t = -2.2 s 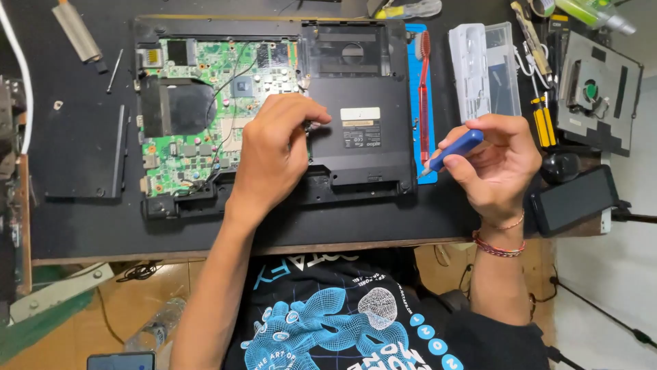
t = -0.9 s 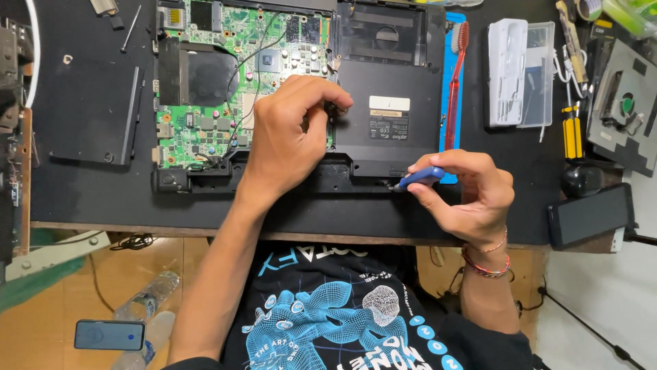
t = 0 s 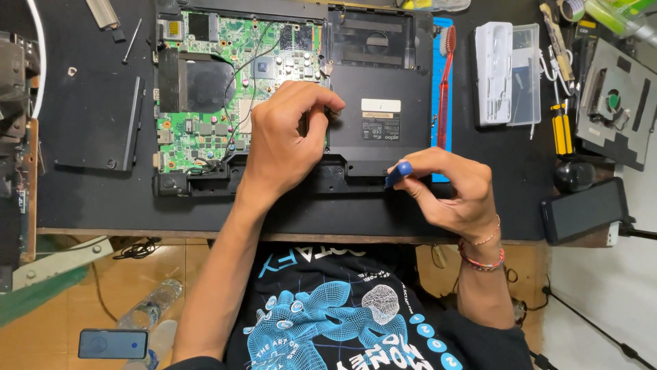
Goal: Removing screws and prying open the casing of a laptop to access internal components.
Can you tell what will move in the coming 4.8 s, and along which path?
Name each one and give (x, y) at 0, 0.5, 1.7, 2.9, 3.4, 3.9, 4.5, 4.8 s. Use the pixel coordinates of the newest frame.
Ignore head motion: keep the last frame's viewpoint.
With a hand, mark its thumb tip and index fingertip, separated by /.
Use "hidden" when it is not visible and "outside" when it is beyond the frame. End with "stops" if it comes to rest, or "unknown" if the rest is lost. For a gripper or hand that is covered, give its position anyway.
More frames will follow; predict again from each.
blue-handled screwdriver: (397, 174) (407, 177) (430, 183) (432, 184) (430, 180) (410, 159) (373, 111) (373, 111)
left hand: (315, 105)/(340, 112) (416, 175)/(429, 170) (435, 180)/(441, 185) (426, 183)/(437, 203) (431, 184)/(438, 193) (432, 176)/(439, 166) (356, 9)/outside outside
right hand: (396, 172)/(398, 170) (401, 183)/(413, 166) (397, 191)/(408, 181) (403, 202)/(411, 190) (410, 194)/(414, 194) (414, 178)/(415, 179) (382, 34)/(391, 25) outside

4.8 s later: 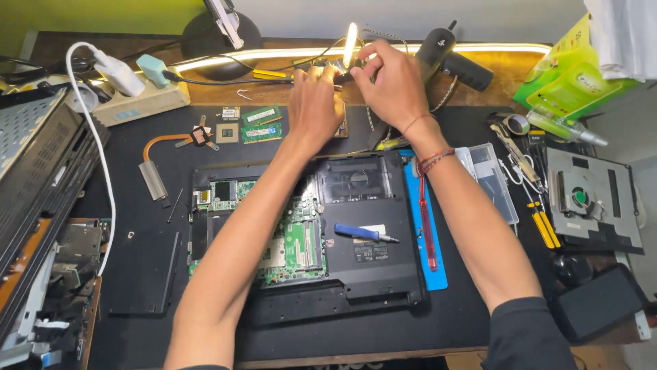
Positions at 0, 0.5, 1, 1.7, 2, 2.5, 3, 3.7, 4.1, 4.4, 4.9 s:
blue-handled screwdriver: (363, 233) (363, 233) (363, 233) (363, 233) (363, 233) (363, 233) (385, 240) (408, 294) (404, 297) (399, 303) (406, 300)
small LED stick lamp: (350, 47) (350, 49) (350, 48) (330, 41) (323, 40) (321, 67) hidden hidden hidden hidden hidden
left hand: (331, 98)/(331, 78) (340, 84)/(333, 72) (349, 83)/(328, 60) (340, 71)/(315, 53) (337, 68)/(307, 50) (323, 173)/(316, 161) (322, 286)/(333, 290) (328, 284)/(344, 289) (315, 281)/(328, 286) (317, 281)/(331, 288) (321, 281)/(334, 286)
right hand: (355, 70)/(358, 61) (370, 61)/(363, 56) (383, 47)/(368, 45) (358, 67)/(340, 54) (352, 70)/(338, 55) (353, 225)/(356, 211) (382, 271)/(379, 246) (393, 310)/(395, 289) (390, 311)/(384, 298) (393, 316)/(385, 299) (395, 313)/(401, 301)

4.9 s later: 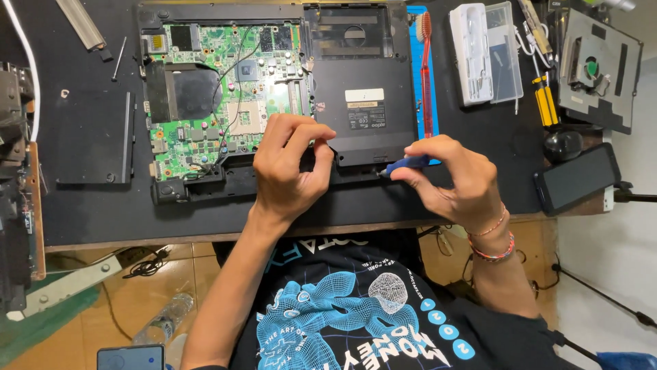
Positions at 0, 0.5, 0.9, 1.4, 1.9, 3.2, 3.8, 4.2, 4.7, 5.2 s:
blue-handled screwdriver: (406, 164) (399, 169) (393, 168) (395, 168) (391, 171) (394, 173) (392, 169) (394, 170) (396, 166) (391, 167)
left hand: (315, 135)/(331, 138) (318, 138)/(332, 142) (318, 137)/(332, 142) (319, 136)/(332, 140) (318, 134)/(331, 138) (399, 179)/(392, 167) (406, 176)/(409, 154) (408, 177)/(408, 152) (390, 174)/(399, 159) (399, 178)/(394, 158)
right hand: (399, 166)/(408, 150) (399, 175)/(416, 174) (391, 170)/(402, 169) (393, 169)/(406, 165) (393, 177)/(402, 173) (395, 182)/(401, 183) (392, 172)/(407, 174) (392, 174)/(406, 173) (398, 166)/(406, 167) (395, 166)/(399, 165)

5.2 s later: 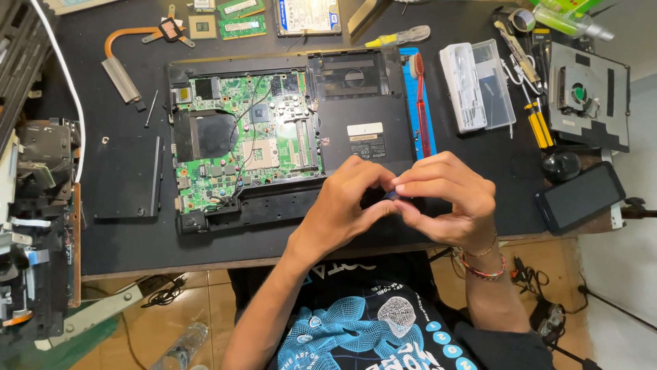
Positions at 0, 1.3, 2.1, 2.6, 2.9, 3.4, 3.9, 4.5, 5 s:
blue-handled screwdriver: (392, 194) (397, 193) (414, 178) (390, 164) (402, 152) (474, 137) (471, 137) (367, 194) (345, 202)
left hand: (399, 204)/(393, 187) (401, 203)/(404, 183) (377, 199)/(385, 181) (347, 176)/(346, 165) (345, 172)/(344, 172) (421, 152)/(439, 130) (413, 134)/(435, 118) (289, 166)/(307, 163) (232, 196)/(253, 201)
right hand: (393, 194)/(396, 194) (399, 196)/(405, 192) (426, 179)/(441, 161) (412, 166)/(428, 154) (427, 155)/(444, 150) (495, 134)/(509, 133) (489, 138)/(503, 135) (379, 197)/(388, 188) (355, 208)/(368, 198)

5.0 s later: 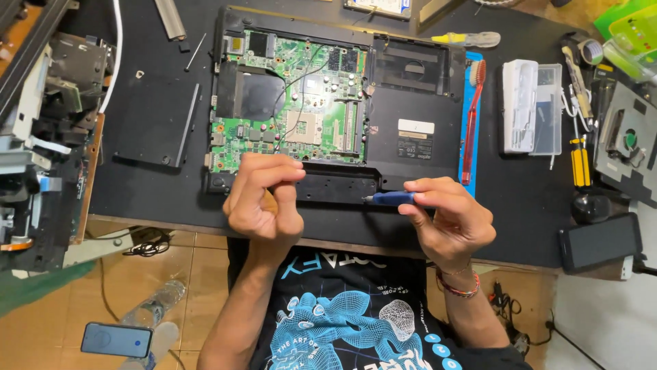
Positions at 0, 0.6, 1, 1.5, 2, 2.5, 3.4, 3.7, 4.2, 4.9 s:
blue-handled screwdriver: (391, 198) (309, 174) (259, 174) (294, 152) (237, 177) (194, 193) (171, 199) stops
left hand: (283, 167)/(305, 177) (176, 175)/(211, 178) (169, 167)/(180, 166) (162, 174)/(171, 168) (149, 180)/(165, 173) (149, 185)/(163, 179) (150, 186)/(166, 177) (151, 188)/(167, 178) (171, 206)/(190, 183) (196, 199)/(171, 194)
right hand: (402, 207)/(417, 199) (318, 179)/(333, 170) (269, 174)/(281, 160) (312, 142)/(326, 134) (256, 174)/(268, 160) (207, 195)/(218, 181) (177, 200)/(190, 188) (171, 200)/(182, 191) (166, 220)/(171, 202) (166, 197)/(177, 194)

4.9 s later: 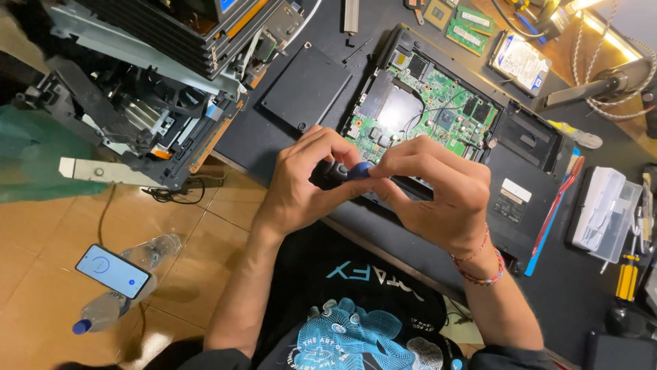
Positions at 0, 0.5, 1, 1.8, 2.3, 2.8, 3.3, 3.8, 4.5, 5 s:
blue-handled screwdriver: (360, 171) (367, 175) (362, 175) (363, 168) (368, 170) (369, 181) (378, 164) (378, 165) (376, 168) (369, 174)
left hand: (378, 183)/(353, 170) (371, 181)/(374, 163) (374, 182)/(358, 168) (379, 172)/(367, 164) (379, 183)/(362, 167) (383, 188)/(346, 178) (367, 189)/(349, 150) (367, 183)/(349, 159) (363, 182)/(348, 174) (370, 188)/(368, 163)
right hand: (365, 172)/(383, 175) (374, 176)/(383, 173) (362, 181)/(365, 178) (397, 166)/(368, 179) (356, 179)/(371, 160) (358, 184)/(367, 175) (388, 165)/(385, 154) (389, 166)/(385, 156) (388, 167)/(383, 160) (365, 184)/(379, 167)

